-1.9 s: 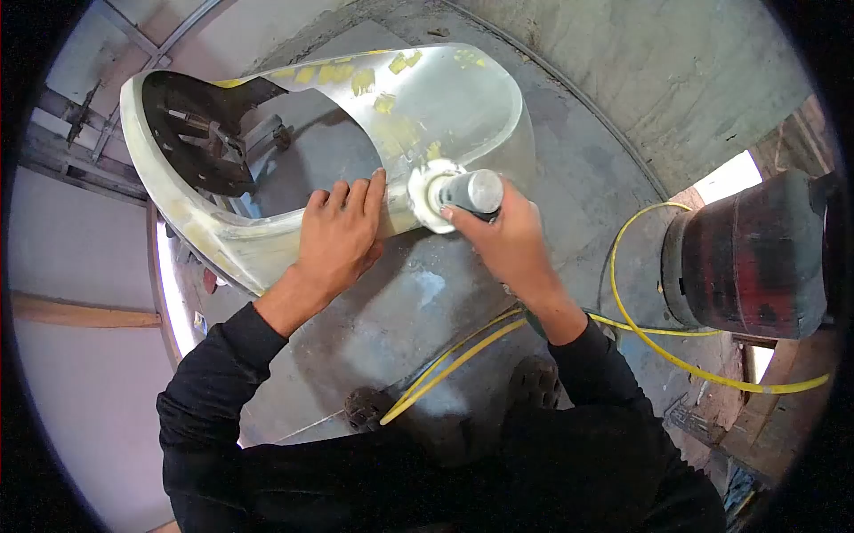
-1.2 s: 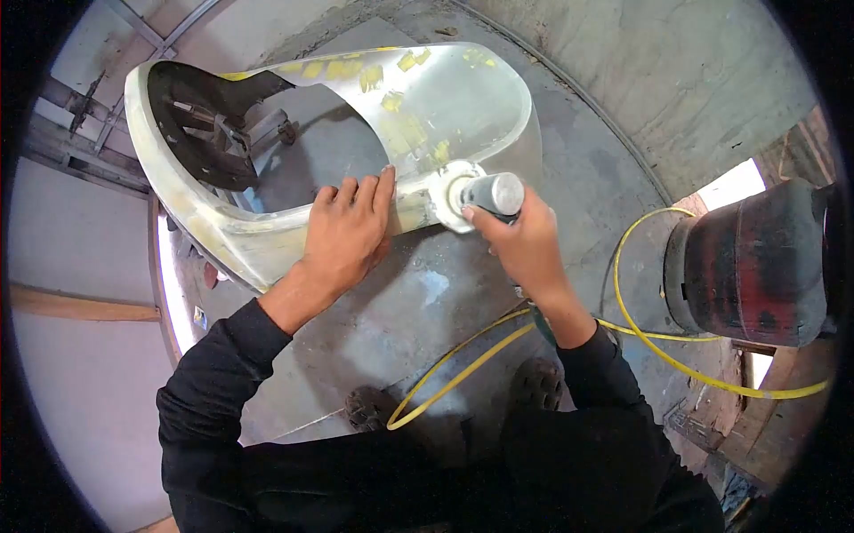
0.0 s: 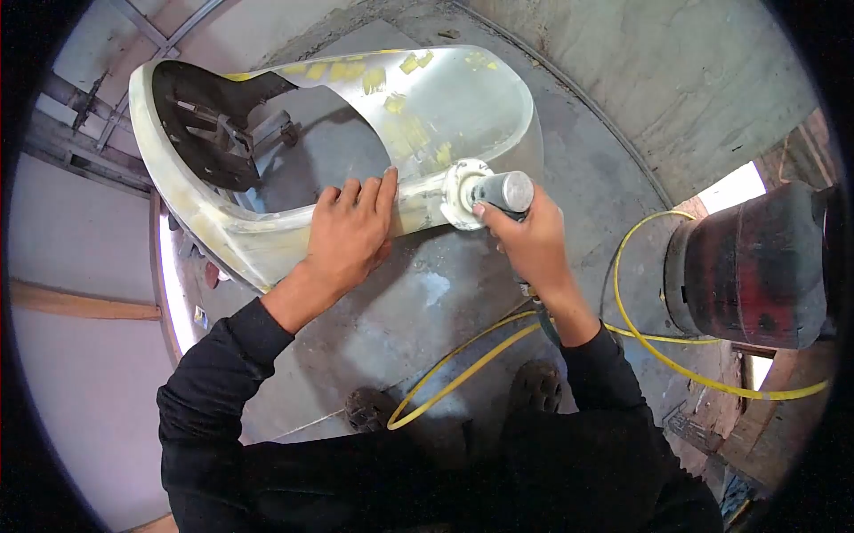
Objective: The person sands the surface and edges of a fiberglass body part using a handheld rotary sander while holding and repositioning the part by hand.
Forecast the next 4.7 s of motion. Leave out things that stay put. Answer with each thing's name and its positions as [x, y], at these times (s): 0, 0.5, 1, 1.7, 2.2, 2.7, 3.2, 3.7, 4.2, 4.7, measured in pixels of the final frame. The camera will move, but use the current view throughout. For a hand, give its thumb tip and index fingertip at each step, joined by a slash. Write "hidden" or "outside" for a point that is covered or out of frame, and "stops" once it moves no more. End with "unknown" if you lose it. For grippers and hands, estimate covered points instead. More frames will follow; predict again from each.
handheld pneumatic rotary sander: [495, 193] [497, 195] [491, 195] [494, 199] [500, 197] [482, 201] [474, 201] [484, 201] [503, 193] [493, 198]

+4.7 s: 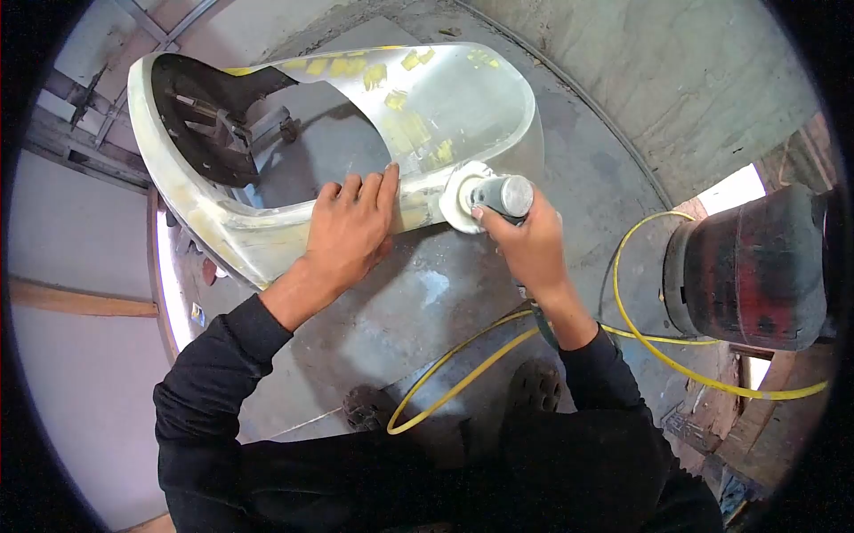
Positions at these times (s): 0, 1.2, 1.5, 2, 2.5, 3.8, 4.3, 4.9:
handheld pneumatic rotary sander: [495, 196] [490, 193] [471, 197] [473, 197] [485, 196] [535, 188] [501, 192] [502, 197]
left hand: [379, 242]/[392, 165] [378, 243]/[390, 165] [379, 244]/[392, 166] [380, 245]/[392, 164] [379, 244]/[392, 165] [433, 228]/[478, 175] [391, 235]/[387, 184] [393, 236]/[388, 181]
right hand: [475, 211]/[493, 192] [471, 209]/[488, 190] [453, 212]/[472, 191] [457, 211]/[477, 188] [468, 210]/[486, 187] [518, 199]/[526, 186] [483, 200]/[494, 191] [485, 210]/[497, 195]

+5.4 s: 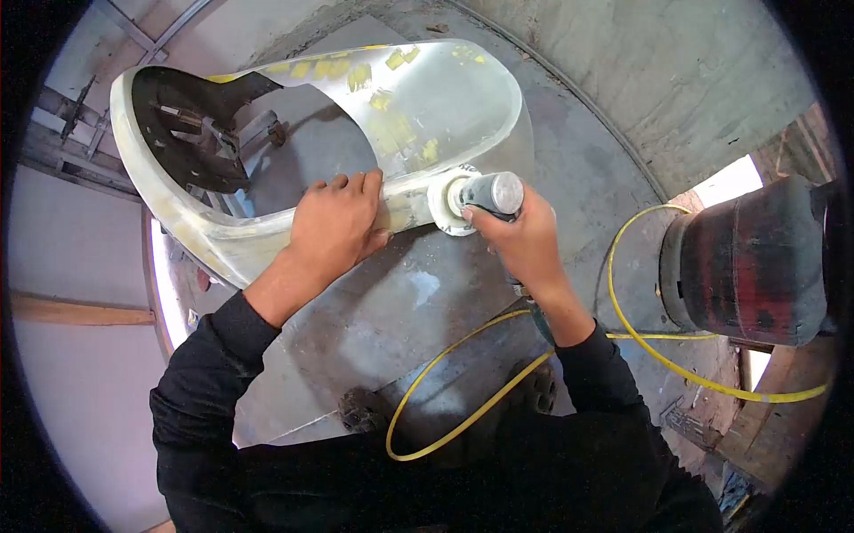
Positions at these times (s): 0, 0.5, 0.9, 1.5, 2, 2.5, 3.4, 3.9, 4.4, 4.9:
right hand: [468, 206]/[480, 190] [469, 211]/[481, 193] [467, 212]/[478, 194] [469, 206]/[482, 191] [463, 209]/[474, 195] stops

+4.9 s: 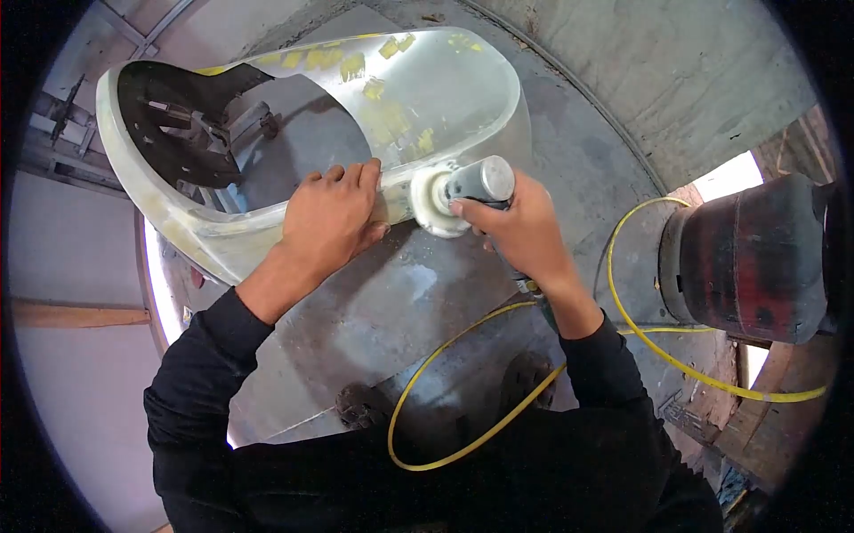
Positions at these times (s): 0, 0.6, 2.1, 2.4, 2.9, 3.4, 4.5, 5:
right hand: [458, 200]/[469, 191] [453, 203]/[466, 192] [470, 197]/[482, 179] [474, 195]/[489, 172] [468, 196]/[486, 176] [464, 206]/[483, 185] [456, 206]/[469, 189] [458, 207]/[477, 188]

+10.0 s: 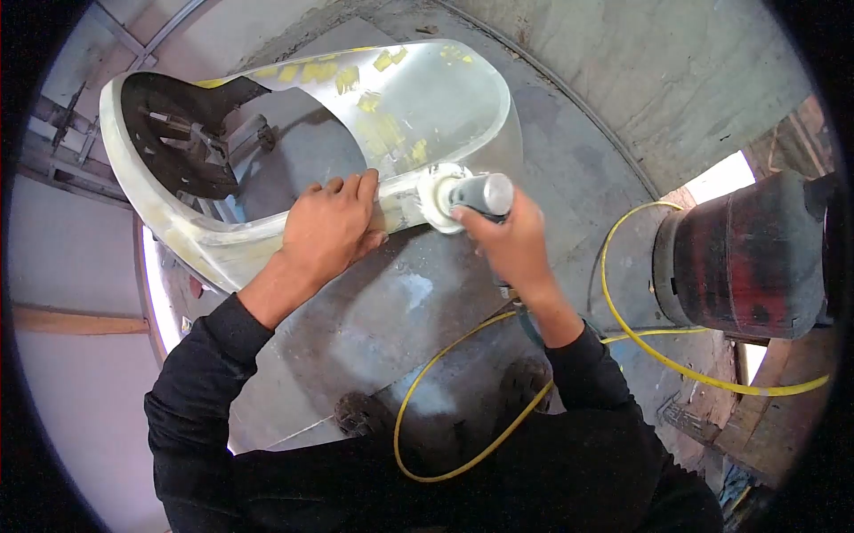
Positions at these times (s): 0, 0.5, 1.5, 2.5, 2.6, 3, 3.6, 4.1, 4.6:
handheld pneumatic rotary sander: [474, 195] [471, 197] [516, 187] [517, 176] [507, 171] [463, 157] [460, 139] [466, 139] [460, 151]
left hand: [375, 238]/[367, 178] [374, 240]/[368, 178] [416, 235]/[461, 173] [427, 244]/[451, 174] [414, 247]/[430, 172] [341, 243]/[318, 208] stops
right hand: [458, 208]/[469, 191] [452, 214]/[469, 196] [503, 196]/[511, 188] [500, 188]/[507, 178] [491, 182]/[499, 172] [449, 173]/[462, 154] [446, 156]/[465, 137] [452, 155]/[475, 134] [443, 169]/[463, 146]

